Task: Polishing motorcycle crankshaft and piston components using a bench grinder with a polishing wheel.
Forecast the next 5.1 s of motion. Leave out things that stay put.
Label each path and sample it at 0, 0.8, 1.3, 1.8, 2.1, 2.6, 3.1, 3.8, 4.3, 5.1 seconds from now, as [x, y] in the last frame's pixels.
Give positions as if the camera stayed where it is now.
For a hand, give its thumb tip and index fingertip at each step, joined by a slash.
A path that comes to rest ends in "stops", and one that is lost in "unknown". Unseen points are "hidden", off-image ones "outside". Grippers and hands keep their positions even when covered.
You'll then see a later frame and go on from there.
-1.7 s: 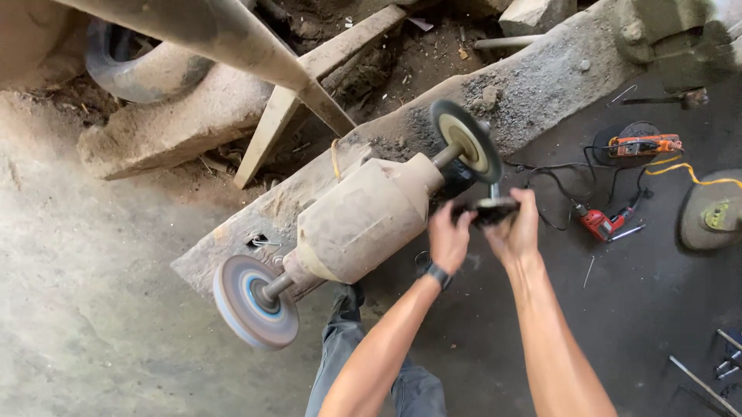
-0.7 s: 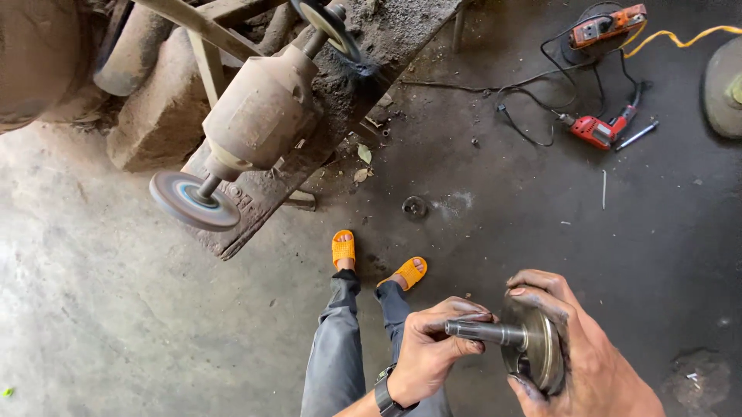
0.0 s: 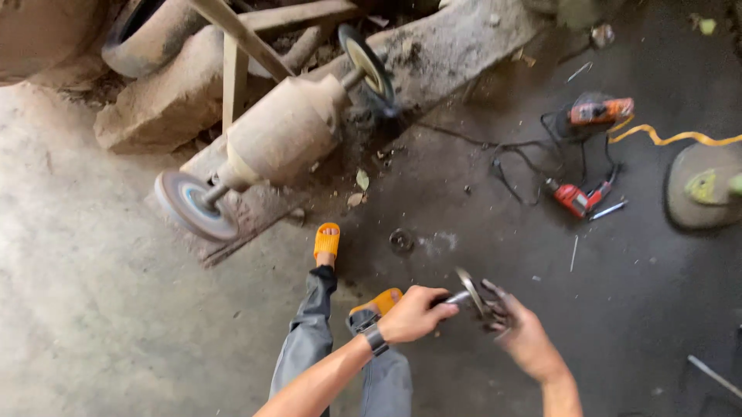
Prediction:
steel crankshaft half with pin hole: [475, 298] [413, 94] [415, 93] [416, 102] [418, 105] [420, 121] [414, 193] [397, 147] stops
left hand: [455, 312]/[450, 309] [399, 110]/[391, 117] [401, 109]/[396, 118] [401, 119]/[395, 123] [399, 120]/[394, 123] [402, 131]/[400, 142] [400, 202]/[406, 204] [397, 162]/[399, 162] [403, 162]/[404, 161] [400, 161]/[397, 156]
right hand: [489, 331]/[485, 285] [414, 100]/[426, 98] [418, 109]/[421, 103] [420, 110]/[428, 105] [424, 117]/[427, 112] [425, 127]/[432, 126] [417, 198]/[423, 195] [395, 144]/[395, 151] [408, 143]/[407, 148] [402, 147]/[397, 159]

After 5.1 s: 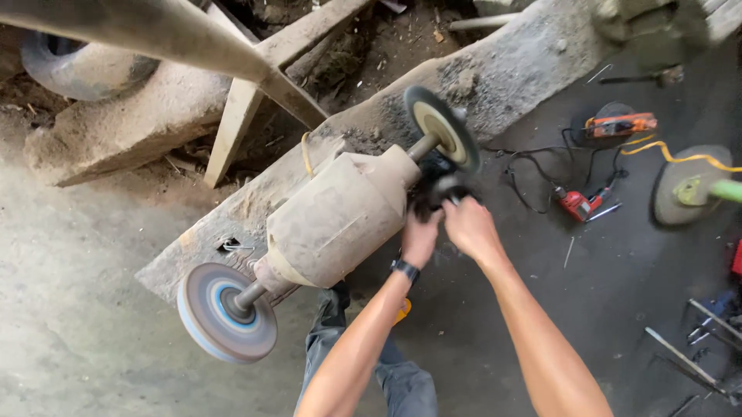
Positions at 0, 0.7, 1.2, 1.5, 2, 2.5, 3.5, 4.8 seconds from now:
steel crankshaft half with pin hole: [443, 193] [492, 252] [495, 199] [461, 195] [475, 204] [481, 212] [474, 221] [493, 188]
left hand: [441, 209]/[434, 198] [445, 246]/[461, 221] [462, 201]/[471, 203] [437, 201]/[449, 203] [453, 221]/[466, 218] [452, 215]/[468, 207] [462, 229]/[462, 216] [488, 215]/[480, 192]
right hand: [449, 199]/[443, 212] [478, 267]/[471, 248] [477, 206]/[481, 193] [446, 200]/[457, 182] [467, 215]/[470, 203] [465, 230]/[469, 213] [504, 216]/[481, 206] [494, 200]/[493, 182]

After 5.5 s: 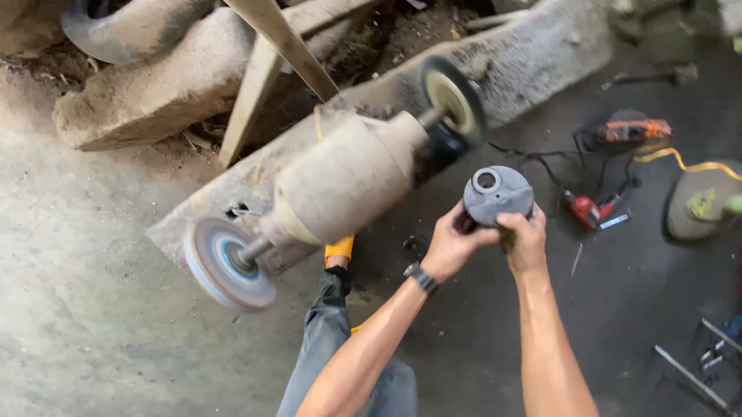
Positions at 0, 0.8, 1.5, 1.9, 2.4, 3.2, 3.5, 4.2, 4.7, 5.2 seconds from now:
steel crankshaft half with pin hole: [497, 197] [392, 289] [371, 310] [400, 346] outside outside outside outside outside outside
dark steel crankshaft half: [414, 246] [414, 246] [401, 296] outside outside outside outside outside outside outside
left hand: [494, 235]/[489, 200] [382, 278]/[396, 281] [363, 298]/[373, 304] [415, 331]/[415, 339] outside outside outside outside outside outside
right hand: [500, 217]/[498, 192] [408, 281]/[416, 278] [409, 285]/[398, 288] outside outside outside outside outside outside outside

